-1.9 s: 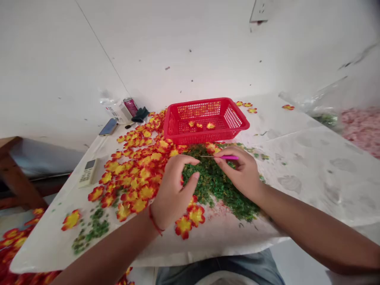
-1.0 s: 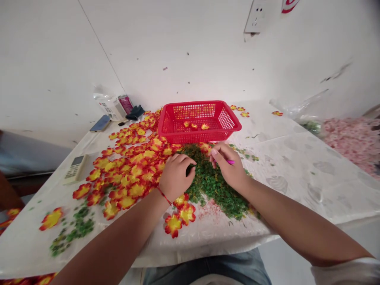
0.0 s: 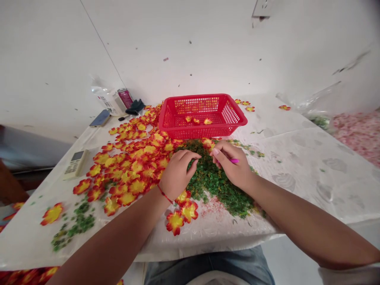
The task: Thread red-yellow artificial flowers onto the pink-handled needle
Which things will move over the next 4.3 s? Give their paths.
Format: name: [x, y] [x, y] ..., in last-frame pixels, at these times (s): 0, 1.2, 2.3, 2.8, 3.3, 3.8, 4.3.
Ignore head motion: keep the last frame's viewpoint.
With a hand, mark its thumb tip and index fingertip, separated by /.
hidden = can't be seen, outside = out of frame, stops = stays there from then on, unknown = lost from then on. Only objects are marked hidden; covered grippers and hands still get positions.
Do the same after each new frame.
pink-handled needle: [229, 160] [228, 161] [230, 162] [229, 163] [226, 163] [224, 163] [221, 162]
left hand: [196, 160]/[200, 159] [199, 160]/[201, 158] [199, 159]/[202, 160] [199, 157]/[199, 161] [198, 157]/[199, 161] [196, 157]/[197, 159] [198, 159]/[192, 156]
right hand: [213, 149]/[215, 160] [217, 147]/[217, 158] [220, 151]/[220, 160] [221, 153]/[220, 161] [218, 154]/[218, 161] [214, 156]/[216, 162] [208, 159]/[209, 165]

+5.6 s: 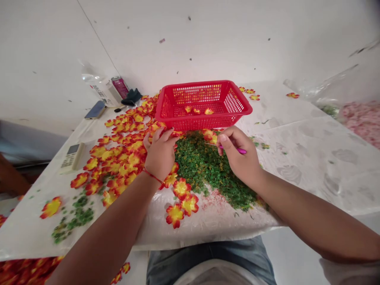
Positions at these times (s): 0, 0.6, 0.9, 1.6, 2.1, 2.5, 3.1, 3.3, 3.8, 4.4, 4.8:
pink-handled needle: [227, 147] [227, 150] [227, 150] [226, 155] [226, 155] [225, 153] [224, 154] [229, 149] [226, 153] [219, 159] [217, 158]
red-yellow artificial flower: hidden [169, 143] [166, 140] [193, 144] [196, 145] [196, 146] [209, 153] [218, 148] [211, 151] [206, 159] [209, 159]
red-yellow artificial flower: hidden hidden hidden [186, 141] [188, 144] [188, 145] [194, 152] [191, 144] [198, 146] [203, 160] [206, 160]
left hand: [171, 145]/[181, 140] [173, 138]/[177, 137] [171, 137]/[168, 126] [189, 144]/[182, 136] [193, 147]/[185, 140] [194, 148]/[186, 142] [203, 152]/[195, 151] [192, 143]/[189, 138] [195, 147]/[194, 141] [201, 157]/[202, 160] [204, 157]/[204, 160]
right hand: [219, 134]/[221, 146] [217, 139]/[220, 150] [216, 140]/[219, 151] [214, 154]/[218, 155] [218, 148]/[218, 151] [218, 147]/[218, 151] [214, 145]/[209, 139] [226, 139]/[225, 137] [218, 144]/[219, 141] [213, 153]/[213, 143] [211, 151]/[208, 145]

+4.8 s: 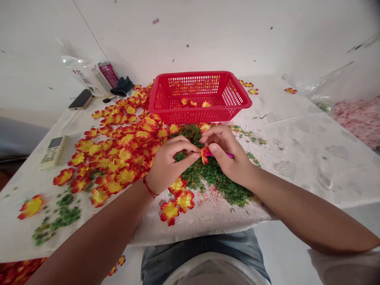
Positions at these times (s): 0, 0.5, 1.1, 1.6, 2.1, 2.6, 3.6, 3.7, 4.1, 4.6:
pink-handled needle: [215, 154] [213, 147] [220, 141] [220, 142] [216, 150] [216, 148] [215, 141] stops
red-yellow artificial flower: [205, 155] [206, 149] [215, 144] [216, 144] [212, 153] [212, 152] [202, 143] stops
red-yellow artificial flower: [203, 156] [204, 151] [213, 145] [214, 146] [210, 155] [210, 153] [199, 143] stops
left hand: [200, 153]/[201, 156] [192, 146]/[190, 140] [196, 156]/[198, 157] [193, 148]/[194, 149] [190, 143]/[192, 140] [193, 146]/[195, 141] [190, 144]/[194, 147] stops
right hand: [209, 146]/[205, 140] [213, 133]/[206, 146] [224, 128]/[214, 144] [224, 129]/[215, 144] [217, 139]/[210, 153] [216, 138]/[209, 152] [207, 142]/[212, 144] [206, 142]/[211, 145] [202, 146]/[210, 147] [202, 144]/[208, 146]

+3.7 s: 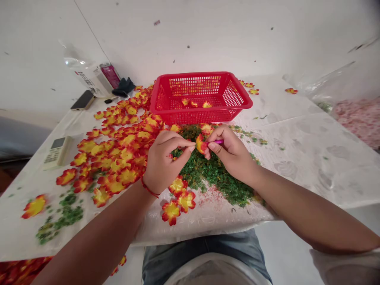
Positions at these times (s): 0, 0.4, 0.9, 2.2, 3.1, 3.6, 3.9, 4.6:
pink-handled needle: [216, 142] [216, 144] [216, 143] [231, 129] [221, 140] [218, 141] stops
red-yellow artificial flower: [202, 144] [202, 147] [202, 146] [181, 104] stops
red-yellow artificial flower: [200, 144] [200, 147] [200, 146] [181, 104] stops
left hand: [192, 145]/[196, 148] [192, 148]/[196, 151] [193, 146]/[196, 150] [177, 141]/[178, 144] [185, 136]/[180, 135] [184, 139]/[183, 137] stops
right hand: [207, 142]/[212, 145] [204, 146]/[211, 147] [203, 144]/[209, 147] [226, 126]/[225, 131] [216, 142]/[207, 139] [213, 143]/[202, 138] stops

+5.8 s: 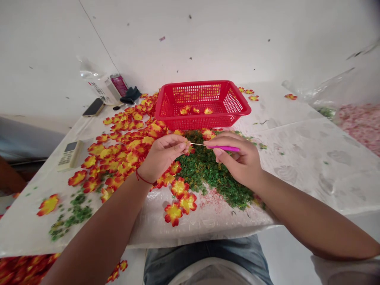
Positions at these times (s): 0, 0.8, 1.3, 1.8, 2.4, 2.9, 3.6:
pink-handled needle: [217, 147] [220, 147] [220, 148] [220, 151] [219, 153] [220, 159] [227, 147]
red-yellow artificial flower: [188, 149] [188, 149] [189, 148] [193, 143] [199, 150] [208, 149] [220, 146]
left hand: [189, 146]/[187, 144] [193, 148]/[189, 147] [189, 151]/[189, 149] [188, 144]/[189, 141] [197, 151]/[197, 147] [199, 155]/[205, 152] [188, 159]/[183, 150]
right hand: [213, 148]/[203, 146] [213, 148]/[207, 151] [223, 136]/[217, 144] [217, 143]/[213, 149] [212, 149]/[208, 149] [205, 155]/[200, 141] [232, 134]/[219, 145]

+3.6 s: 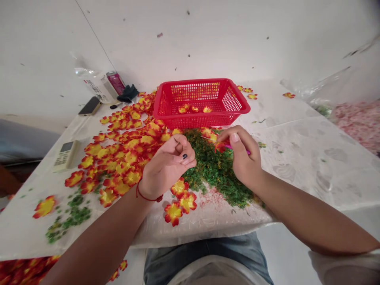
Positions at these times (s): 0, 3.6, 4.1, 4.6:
pink-handled needle: [227, 146] hidden hidden [216, 142]
smartphone: [90, 106] outside hidden hidden
red-yellow artificial flower: [220, 146] hidden hidden [211, 141]
left hand: [188, 158]/[183, 150] outside outside unknown

